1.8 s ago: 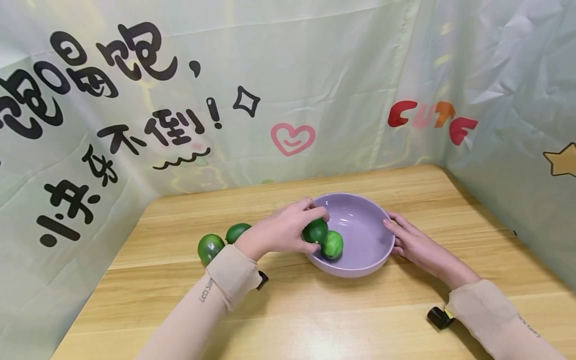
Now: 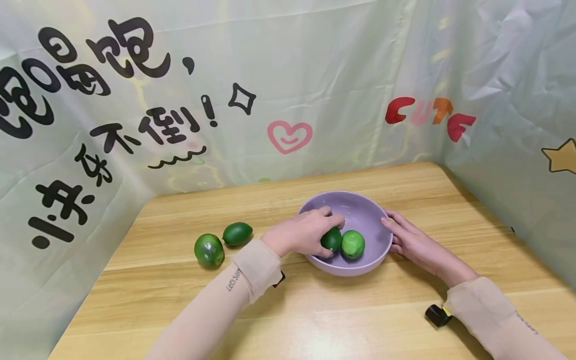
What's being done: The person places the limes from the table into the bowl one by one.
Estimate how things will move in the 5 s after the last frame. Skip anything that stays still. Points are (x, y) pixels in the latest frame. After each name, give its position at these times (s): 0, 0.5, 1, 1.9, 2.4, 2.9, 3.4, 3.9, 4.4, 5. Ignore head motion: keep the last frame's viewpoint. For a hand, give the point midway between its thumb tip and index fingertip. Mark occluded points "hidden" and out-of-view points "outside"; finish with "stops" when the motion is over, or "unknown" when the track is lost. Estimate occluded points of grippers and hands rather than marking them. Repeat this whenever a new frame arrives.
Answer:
left hand: (342, 244) (344, 246) (345, 248) (345, 249) (345, 247) (340, 242) (332, 236) (321, 229) (308, 221) (291, 217)

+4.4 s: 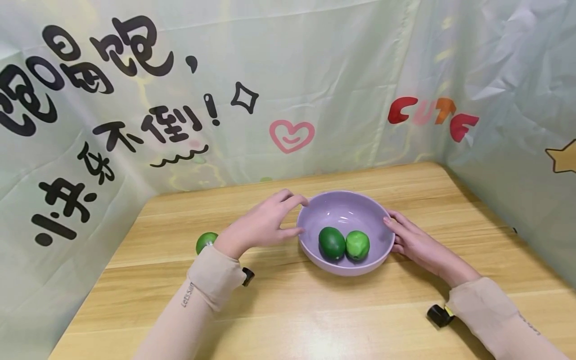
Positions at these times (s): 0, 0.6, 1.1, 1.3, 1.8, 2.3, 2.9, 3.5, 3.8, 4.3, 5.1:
left hand: (310, 220) (293, 217) (280, 215) (274, 215) (263, 216) (250, 220) (243, 226) (236, 231) (230, 233) (229, 238) (227, 246)

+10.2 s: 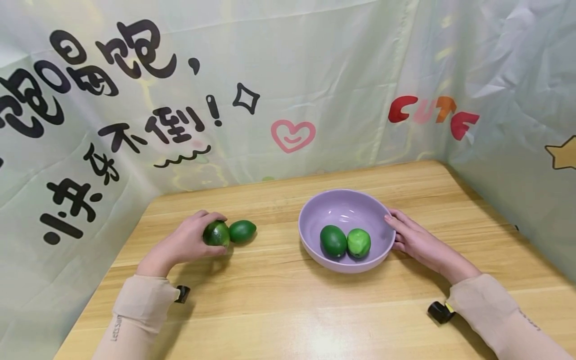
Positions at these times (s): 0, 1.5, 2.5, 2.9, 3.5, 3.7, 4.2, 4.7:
glossy mottled green lime: (216, 236) (231, 224) (248, 216) (257, 213) (272, 210) (276, 208) (285, 207) (297, 206)
left hand: (230, 237) (245, 226) (262, 219) (271, 217) (287, 214) (291, 212) (299, 211) (310, 209)

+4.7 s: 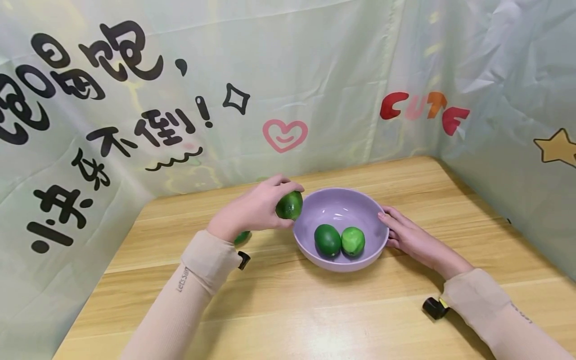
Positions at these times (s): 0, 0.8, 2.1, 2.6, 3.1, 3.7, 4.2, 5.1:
glossy mottled green lime: (289, 206) (306, 206) (319, 211) (322, 212) (321, 218) (321, 225) stops
left hand: (303, 209) (318, 210) (328, 214) (330, 215) (329, 219) (329, 229) stops

